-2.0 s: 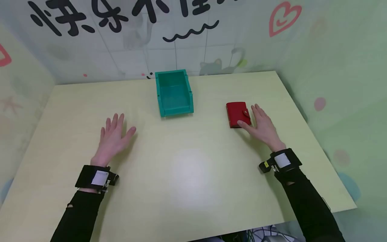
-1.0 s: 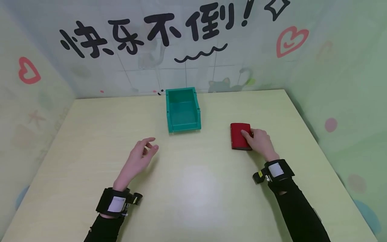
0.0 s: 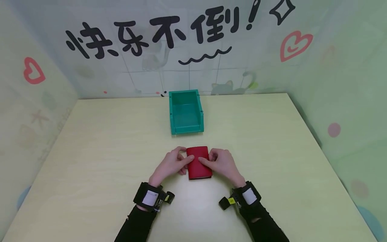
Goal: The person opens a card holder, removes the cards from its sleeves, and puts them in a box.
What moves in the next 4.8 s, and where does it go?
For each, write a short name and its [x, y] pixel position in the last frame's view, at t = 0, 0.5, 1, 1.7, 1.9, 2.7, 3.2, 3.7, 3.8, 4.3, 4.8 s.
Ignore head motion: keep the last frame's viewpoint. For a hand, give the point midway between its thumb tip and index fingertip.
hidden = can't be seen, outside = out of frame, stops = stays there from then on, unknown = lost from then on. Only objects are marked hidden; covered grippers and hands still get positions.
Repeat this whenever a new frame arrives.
left hand: [189, 153] [190, 153] [192, 153] [191, 153] [192, 152] [190, 149] [181, 151] stops
right hand: [203, 160] [202, 160] [201, 159] [209, 156] [210, 154] [205, 151] stops

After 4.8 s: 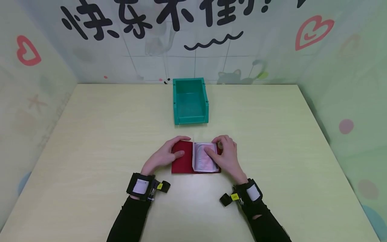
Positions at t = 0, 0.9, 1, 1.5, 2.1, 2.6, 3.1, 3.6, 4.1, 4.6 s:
right hand: [206, 145] [193, 153] [192, 153] [192, 153] [194, 152] [195, 152] [196, 150] [197, 150] [193, 154] [195, 156]

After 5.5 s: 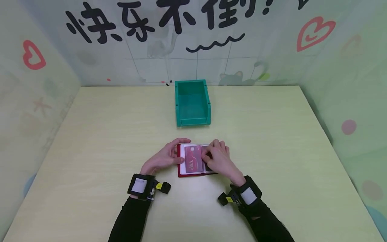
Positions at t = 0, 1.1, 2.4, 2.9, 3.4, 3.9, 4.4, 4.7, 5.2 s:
red VIP card: [193, 159] [193, 160] [194, 159] [198, 159] [208, 158] [206, 122] [193, 109] [188, 111] [187, 113]
right hand: [200, 156] [200, 157] [201, 157] [203, 157] [211, 153] [207, 117] [192, 101] [189, 106] [186, 108]

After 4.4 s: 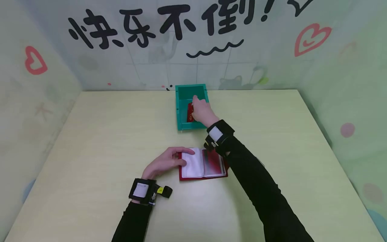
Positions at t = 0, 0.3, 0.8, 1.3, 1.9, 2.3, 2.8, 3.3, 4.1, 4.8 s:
red VIP card: [212, 162] [212, 162] [212, 162] [212, 162] [212, 162] [211, 162] [206, 161] [195, 162] [191, 164] [194, 163]
left hand: [189, 157] [189, 157] [188, 157] [190, 154] [202, 152] [202, 151] [201, 151] [195, 149] [182, 160] [181, 158]
right hand: [192, 105] [189, 110] [186, 112] [207, 143] [211, 150] [211, 146] [212, 148] [199, 159] [194, 160] [198, 156]

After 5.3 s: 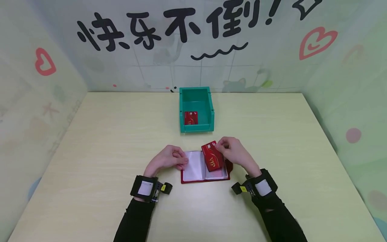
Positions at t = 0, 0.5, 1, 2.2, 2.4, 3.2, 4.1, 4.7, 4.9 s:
red VIP card: [213, 157] [201, 119] [192, 117] stops
red VIP card: hidden [213, 165] [213, 165] [213, 165] [213, 165] [213, 164] [207, 163] [193, 166] [193, 166]
left hand: [185, 159] [185, 158] [185, 159] [191, 153] [201, 153] [204, 151] [200, 147] [188, 153] [186, 156]
right hand: [213, 146] [202, 110] [192, 112] [203, 132] [212, 143] [217, 150] [213, 153] [200, 159] [197, 157]

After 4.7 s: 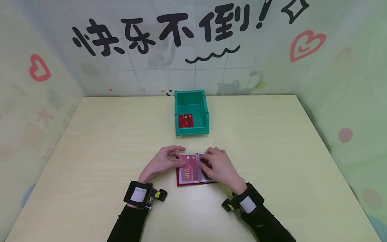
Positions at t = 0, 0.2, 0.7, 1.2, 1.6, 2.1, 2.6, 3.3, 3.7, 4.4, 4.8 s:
red VIP card: [189, 167] [189, 168] [189, 168] [190, 168] [189, 168] [189, 168] [189, 168] [201, 166] [205, 134] [187, 120] [186, 122]
left hand: [184, 155] [181, 158] [179, 162] stops
right hand: [196, 160] [193, 159] [192, 163] [193, 161] [193, 160] [194, 160] [195, 156] [203, 156] [206, 123] [186, 116] [186, 121]

